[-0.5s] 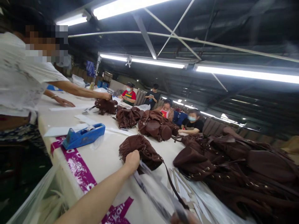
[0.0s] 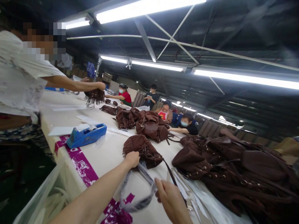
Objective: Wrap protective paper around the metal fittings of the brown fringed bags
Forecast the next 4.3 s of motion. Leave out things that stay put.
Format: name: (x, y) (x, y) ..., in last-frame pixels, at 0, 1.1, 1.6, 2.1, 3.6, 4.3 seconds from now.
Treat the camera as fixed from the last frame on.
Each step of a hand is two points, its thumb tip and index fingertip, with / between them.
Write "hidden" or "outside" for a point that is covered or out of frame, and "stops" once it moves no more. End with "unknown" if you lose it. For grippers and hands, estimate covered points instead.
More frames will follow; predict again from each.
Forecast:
plastic-sleeved bag strap: (143, 196) (143, 219) (147, 215) (152, 211) (147, 206) (155, 210)
left hand: (141, 159)/(138, 157) (141, 157)/(139, 154) (127, 178)/(138, 174) (141, 182)/(145, 189) (145, 180)/(143, 178) (147, 185)/(147, 189)

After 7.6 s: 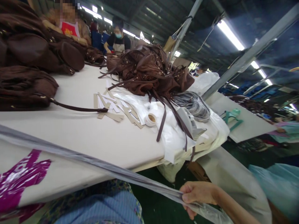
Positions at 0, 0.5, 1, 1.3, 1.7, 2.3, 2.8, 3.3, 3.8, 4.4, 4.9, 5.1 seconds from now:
plastic-sleeved bag strap: (107, 167) (115, 185) outside outside (73, 152) outside outside outside outside outside outside outside
right hand: (183, 198)/(186, 209) (136, 175)/(138, 181) (94, 128)/(90, 130) (116, 117)/(113, 127) (119, 127)/(115, 132) (107, 135)/(100, 140) (107, 132)/(103, 135) (104, 130)/(108, 140) (106, 139)/(105, 143) (108, 147)/(109, 155) (112, 152)/(111, 154) (114, 151)/(113, 153)

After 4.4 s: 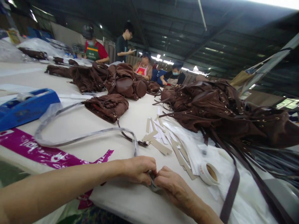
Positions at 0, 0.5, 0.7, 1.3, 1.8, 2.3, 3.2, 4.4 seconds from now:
plastic-sleeved bag strap: (96, 133) (95, 134) (98, 135) (97, 135) (96, 135) (75, 170) (70, 180) (76, 160)
left hand: (148, 185)/(154, 181) (151, 189)/(165, 176) (151, 191)/(171, 170) (155, 182)/(156, 182) (165, 186)/(164, 187) (159, 182)/(165, 169) (159, 191)/(161, 182) (152, 185)/(158, 184)
right hand: (159, 183)/(157, 194) (159, 190)/(158, 193) (161, 190)/(160, 193) (167, 179)/(164, 179) (165, 175)/(159, 168) (171, 181)/(161, 179) (168, 180)/(162, 181) (162, 193)/(161, 198)

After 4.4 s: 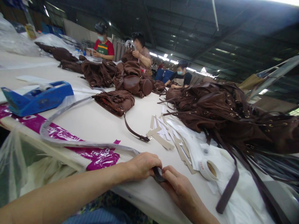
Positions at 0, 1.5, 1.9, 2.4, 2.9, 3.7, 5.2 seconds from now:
plastic-sleeved bag strap: (89, 144) (98, 152) (93, 150) (97, 149) (97, 147) (100, 149) (111, 141)
left hand: (155, 173)/(160, 172) (155, 168)/(154, 164) (157, 167)/(157, 156) (150, 157)/(152, 151) (147, 156)/(156, 144) (151, 157)/(145, 150) unknown
right hand: (163, 180)/(162, 184) (156, 157)/(159, 157) (157, 151)/(160, 157) (157, 153)/(158, 155) (151, 156)/(151, 158) (152, 151)/(149, 149) (145, 154)/(143, 154)

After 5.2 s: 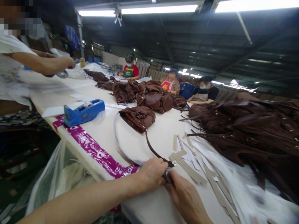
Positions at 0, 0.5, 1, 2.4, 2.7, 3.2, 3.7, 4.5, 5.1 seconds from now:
plastic-sleeved bag strap: (133, 159) (141, 163) (138, 162) (134, 154) (135, 154) (152, 162) (147, 153) (144, 155) (145, 161)
right hand: (170, 183)/(167, 181) (169, 184)/(167, 174) (168, 179)/(170, 165) (157, 162)/(158, 158) (163, 164)/(161, 160) (157, 171)/(155, 171) (149, 159)/(150, 155) (146, 160)/(144, 159) (150, 169)/(146, 169)

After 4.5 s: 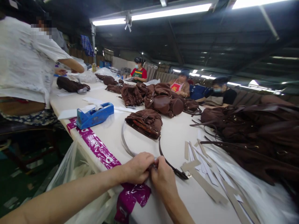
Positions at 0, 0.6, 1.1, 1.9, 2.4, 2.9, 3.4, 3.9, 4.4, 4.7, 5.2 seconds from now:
plastic-sleeved bag strap: (154, 164) (154, 170) (152, 178) (182, 197) (177, 185) (176, 185) (172, 180) (166, 169) (165, 179) (156, 168) (157, 170)
left hand: (148, 172)/(156, 169) (148, 166)/(151, 163) (173, 201)/(181, 197) (172, 191)/(176, 192) (176, 194)/(177, 194) (167, 182)/(173, 182) (165, 179)/(169, 178) (158, 175)/(166, 172) (157, 171)/(163, 171) (151, 166)/(157, 164) (153, 163)/(157, 163)
right hand: (155, 169)/(154, 168) (160, 180)/(156, 180) (182, 204)/(180, 204) (187, 208)/(186, 211) (186, 200)/(183, 191) (180, 194)/(177, 195) (183, 192)/(175, 188) (167, 177)/(164, 172) (175, 189)/(170, 188) (157, 178)/(153, 170) (157, 187)/(152, 173)

